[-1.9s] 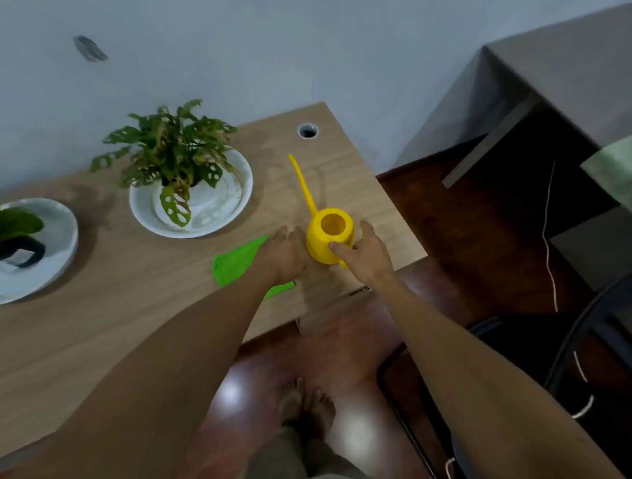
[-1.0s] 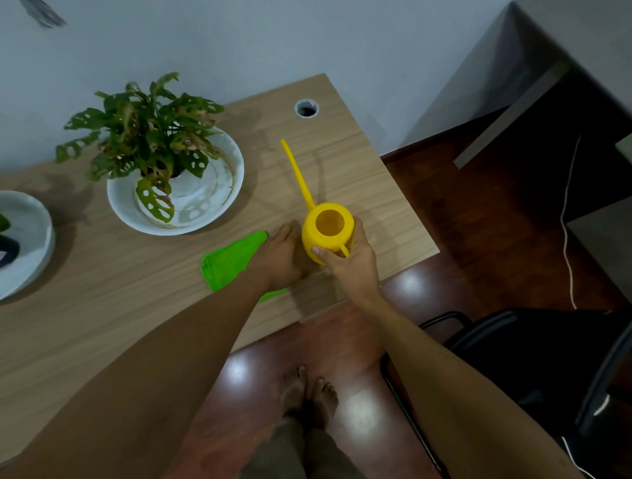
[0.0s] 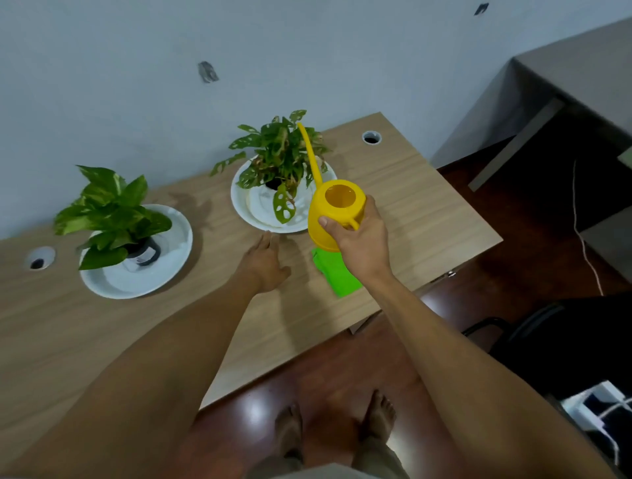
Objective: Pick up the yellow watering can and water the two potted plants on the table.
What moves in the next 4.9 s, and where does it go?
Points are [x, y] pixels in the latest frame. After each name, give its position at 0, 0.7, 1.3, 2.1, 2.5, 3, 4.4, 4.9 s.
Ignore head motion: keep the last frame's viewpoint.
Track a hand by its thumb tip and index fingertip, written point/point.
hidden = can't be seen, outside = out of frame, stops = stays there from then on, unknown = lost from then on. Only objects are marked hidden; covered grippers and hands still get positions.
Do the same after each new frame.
yellow watering can: [335, 213] [284, 246] [283, 251] [283, 244] [285, 241] [284, 241] [284, 191] [289, 205]
left hand: [290, 267]/[273, 230] [261, 282]/[249, 251] [263, 281]/[249, 255] [263, 283]/[250, 256] [264, 283]/[250, 255] [262, 284]/[250, 257] [269, 278]/[257, 251] [270, 279]/[257, 251]
right hand: [321, 218]/[346, 202] [272, 248]/[298, 230] [273, 246]/[299, 238] [269, 230]/[300, 226] [272, 222]/[306, 220] [272, 221]/[303, 218] [262, 162]/[303, 168] [269, 177]/[311, 183]

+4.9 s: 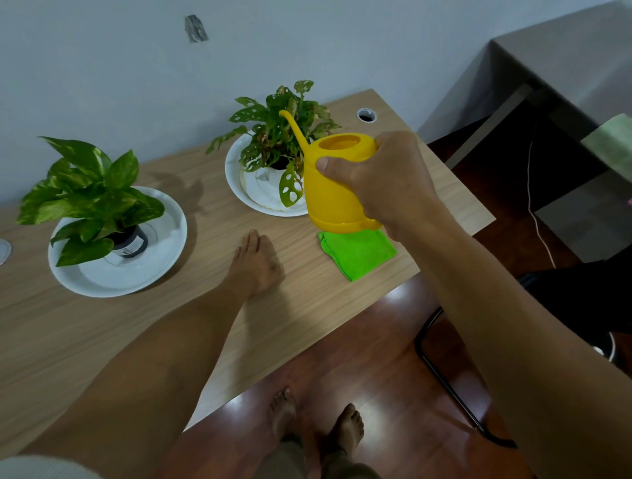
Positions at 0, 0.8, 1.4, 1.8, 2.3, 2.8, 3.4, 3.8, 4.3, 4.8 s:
yellow watering can: [338, 183] [358, 166] [348, 175] [365, 182] [355, 166] [340, 173] [363, 183] [365, 184] [361, 184] [212, 235]
left hand: [281, 265]/[262, 235] [280, 264]/[262, 234] [280, 265]/[262, 235] [280, 264]/[262, 235] [280, 266]/[263, 235] [280, 265]/[262, 234] [277, 269]/[263, 238] [278, 276]/[264, 247] [272, 279]/[239, 252] [194, 325]/[162, 300]
right hand: [319, 151]/[355, 159] [338, 131]/[383, 126] [328, 143]/[369, 140] [345, 153]/[385, 149] [330, 133]/[378, 123] [318, 141]/[364, 132] [343, 155]/[382, 153] [350, 156]/[378, 162] [344, 164]/[363, 152] [177, 219]/[210, 196]

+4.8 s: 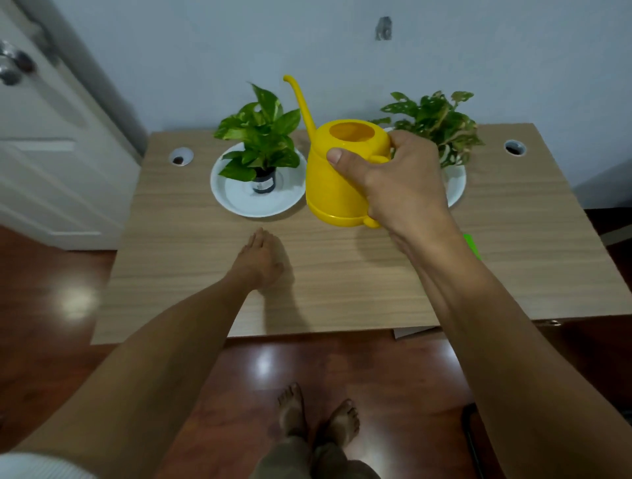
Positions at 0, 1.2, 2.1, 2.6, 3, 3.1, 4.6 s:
yellow watering can: [344, 173] [284, 189] [279, 172] [287, 182] [298, 173] [292, 172] [280, 182]
left hand: [280, 262]/[266, 233] [266, 263]/[250, 236] stops
right hand: [329, 147]/[354, 145] [265, 173]/[288, 166] [251, 150]/[292, 142] [264, 168]/[285, 158] [265, 154]/[309, 143] [260, 154]/[304, 144] [254, 165]/[284, 153]

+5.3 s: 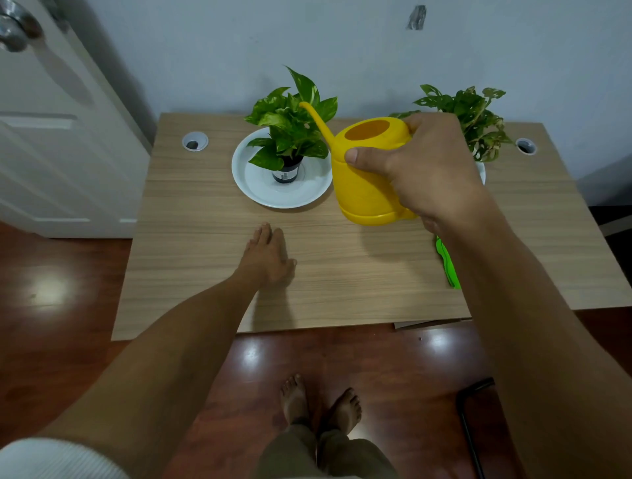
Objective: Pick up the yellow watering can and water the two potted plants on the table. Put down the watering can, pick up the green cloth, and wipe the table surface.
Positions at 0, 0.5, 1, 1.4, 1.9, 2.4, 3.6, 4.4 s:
yellow watering can: [368, 171] [352, 169] [356, 182] [379, 186] [498, 215] [565, 231] [555, 250] [555, 250]
green cloth: [448, 265] [448, 265] [448, 265] [448, 265] [448, 265] [448, 265] [448, 265] [542, 240]
left hand: [295, 258]/[277, 227] [295, 259]/[277, 227] [299, 262]/[285, 231] [324, 251]/[310, 214] [434, 258]/[416, 219] [500, 264]/[488, 222] [502, 249]/[488, 224] [457, 246]/[444, 227]
right hand: [342, 147]/[377, 138] [332, 143]/[365, 137] [343, 161]/[365, 158] [391, 183]/[405, 165] [539, 222]/[552, 191] [605, 240]/[620, 218] [590, 253]/[615, 248] [488, 245]/[506, 245]

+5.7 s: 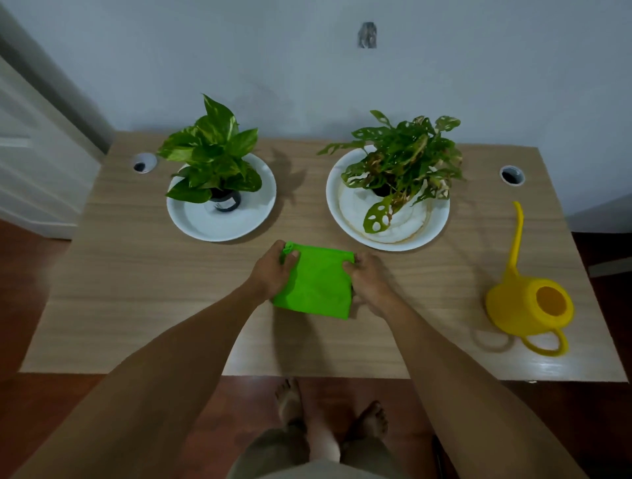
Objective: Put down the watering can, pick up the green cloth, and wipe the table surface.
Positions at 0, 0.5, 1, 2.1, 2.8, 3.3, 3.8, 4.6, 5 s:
green cloth: [316, 281] [314, 276] [328, 252] [317, 193] [309, 166] [307, 197] [275, 260] [263, 267] [348, 251]
left hand: [297, 250]/[290, 256] [266, 251]/[255, 258] [251, 268]/[204, 250] [252, 267]/[203, 248] [252, 267]/[204, 248] [254, 267]/[205, 248] [216, 273]/[196, 255] [181, 296]/[171, 271] [182, 296]/[172, 271]
right hand: [340, 260]/[339, 262] [322, 267]/[328, 258] [291, 245]/[326, 230] [293, 187]/[313, 172] [283, 166]/[293, 150] [279, 201]/[280, 182] [240, 268]/[245, 244] [217, 277]/[231, 251] [309, 256]/[323, 235]

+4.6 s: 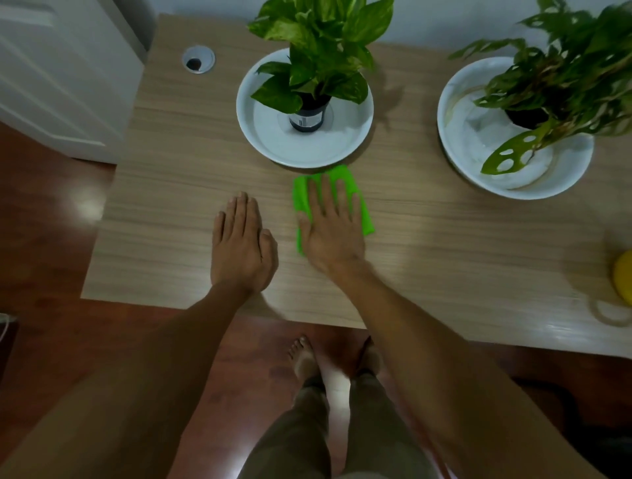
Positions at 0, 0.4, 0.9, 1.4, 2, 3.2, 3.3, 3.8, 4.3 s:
green cloth: [331, 207] [436, 199] [415, 237] [288, 209] [211, 127] [189, 110] [186, 90] [152, 175] [274, 204]
left hand: [261, 232]/[246, 202] [261, 233]/[247, 201] [262, 234]/[249, 202] [192, 215]/[171, 186] [175, 208]/[151, 181] [136, 230]/[111, 203] [139, 231]/[114, 203] [133, 227]/[104, 200] [151, 250]/[123, 227]
right hand: [305, 213]/[318, 183] [414, 197]/[430, 172] [396, 244]/[401, 214] [261, 212]/[278, 183] [188, 132]/[196, 104] [168, 116]/[169, 91] [162, 95]/[166, 71] [130, 192]/[123, 167] [252, 212]/[254, 181]

